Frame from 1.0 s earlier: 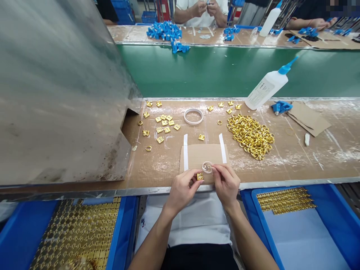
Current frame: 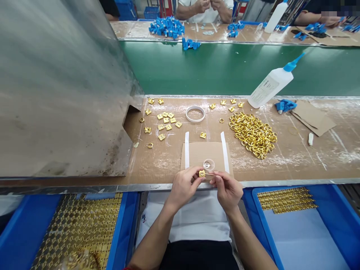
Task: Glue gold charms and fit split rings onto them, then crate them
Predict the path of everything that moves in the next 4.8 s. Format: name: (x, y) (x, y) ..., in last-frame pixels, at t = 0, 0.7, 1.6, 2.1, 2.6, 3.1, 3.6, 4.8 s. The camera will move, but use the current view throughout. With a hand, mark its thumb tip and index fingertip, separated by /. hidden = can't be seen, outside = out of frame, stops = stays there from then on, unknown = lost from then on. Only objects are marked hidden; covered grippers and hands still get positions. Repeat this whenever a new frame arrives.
thin glue applicator stick: (210, 174) (209, 175) (208, 175) (209, 175) (209, 176) (209, 176) (209, 176) (212, 164)
right hand: (215, 176)/(212, 173) (213, 177)/(208, 174) (213, 177)/(207, 174) (214, 177)/(206, 175) (214, 178)/(206, 175) (215, 178)/(207, 176) (215, 177)/(207, 175) (218, 164)/(212, 165)

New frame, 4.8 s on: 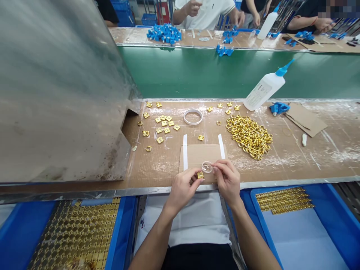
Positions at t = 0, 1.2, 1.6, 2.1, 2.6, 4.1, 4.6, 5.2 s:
thin glue applicator stick: (210, 166) (207, 176) stops
right hand: (216, 166)/(210, 167) (214, 179)/(207, 176) stops

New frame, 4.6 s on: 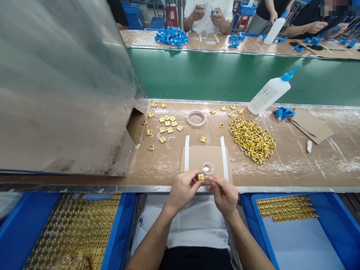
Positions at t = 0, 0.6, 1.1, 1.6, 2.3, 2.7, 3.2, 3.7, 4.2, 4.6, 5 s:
square gold charm: (201, 177) (200, 177) (201, 177) (201, 176) (201, 177) (200, 176) (201, 176) (200, 176) (197, 178) (192, 181) (171, 233)
thin glue applicator stick: (208, 179) (207, 178) (207, 178) (207, 178) (207, 179) (207, 178) (207, 178) (207, 177) (216, 170) (214, 172) hidden
left hand: (201, 180)/(204, 174) (201, 179)/(205, 173) (201, 180)/(205, 173) (201, 179)/(205, 172) (200, 179)/(205, 172) (201, 180)/(205, 173) (201, 180)/(204, 173) (200, 180)/(204, 173) (199, 182)/(201, 174) (195, 185)/(195, 177) (180, 246)/(178, 227)
right hand: (213, 182)/(207, 179) (213, 181)/(206, 178) (213, 181)/(206, 178) (213, 181)/(207, 178) (213, 181)/(206, 178) (212, 180)/(206, 177) (213, 180)/(207, 177) (212, 180)/(206, 177) (221, 173)/(217, 171) (215, 173)/(219, 164) (181, 239)/(182, 245)

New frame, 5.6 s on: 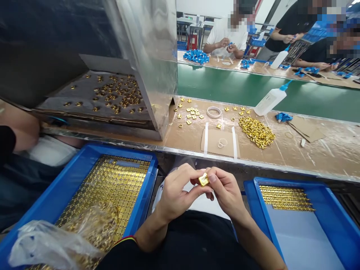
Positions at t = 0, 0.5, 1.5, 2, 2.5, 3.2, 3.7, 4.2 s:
square gold charm: (204, 179) (199, 176) (219, 148) stops
left hand: (213, 186)/(208, 175) (202, 188)/(203, 172) (222, 150)/(223, 147) stops
right hand: (209, 173)/(208, 189) (204, 172)/(204, 186) (227, 144)/(225, 144) (228, 140)/(225, 139) (235, 144)/(231, 144) (230, 148)/(227, 147) stops

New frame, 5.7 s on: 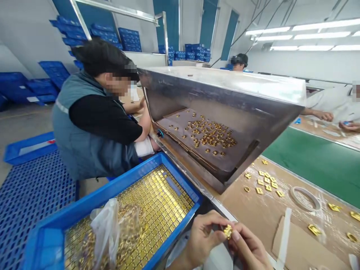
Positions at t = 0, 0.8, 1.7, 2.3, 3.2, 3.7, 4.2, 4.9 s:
square gold charm: (228, 232) hidden (182, 215) (236, 252) (273, 234) (294, 245) (296, 246) (286, 242)
gold split ring: hidden hidden hidden (267, 226) (300, 249) (314, 255) (307, 252) (295, 248)
right hand: (227, 228)/(220, 238) (173, 139)/(176, 137) (254, 237)/(246, 232) (271, 225)/(264, 220) (305, 247)/(291, 242) (322, 255)/(317, 255) (307, 255)/(297, 244) (296, 248)/(294, 243)

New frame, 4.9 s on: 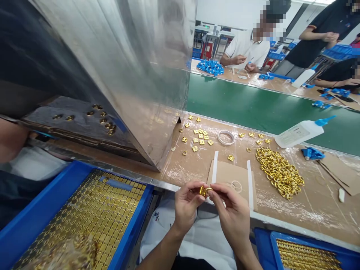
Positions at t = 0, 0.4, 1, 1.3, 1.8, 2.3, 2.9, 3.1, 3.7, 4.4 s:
square gold charm: (202, 191) (198, 191) (194, 192) (195, 191) (196, 195) (196, 195) (196, 193) (195, 193) (191, 194) (192, 195)
gold split ring: (209, 191) (203, 192) (197, 192) (198, 191) (199, 195) (200, 194) (199, 193) (199, 192) (195, 193) (196, 194)
left hand: (204, 197)/(203, 186) (201, 198)/(200, 187) (193, 198)/(193, 191) (191, 194)/(195, 188) (193, 194)/(198, 199) (194, 191)/(197, 200) (196, 187)/(199, 195) (195, 188)/(198, 194) (190, 187)/(192, 198) (194, 187)/(194, 198)
right hand: (210, 191)/(207, 189) (203, 191)/(200, 190) (198, 192)/(193, 191) (202, 191)/(194, 188) (201, 194)/(196, 193) (202, 194)/(200, 198) (202, 197)/(199, 200) (201, 197)/(198, 199) (200, 197)/(195, 197) (199, 199)/(197, 200)

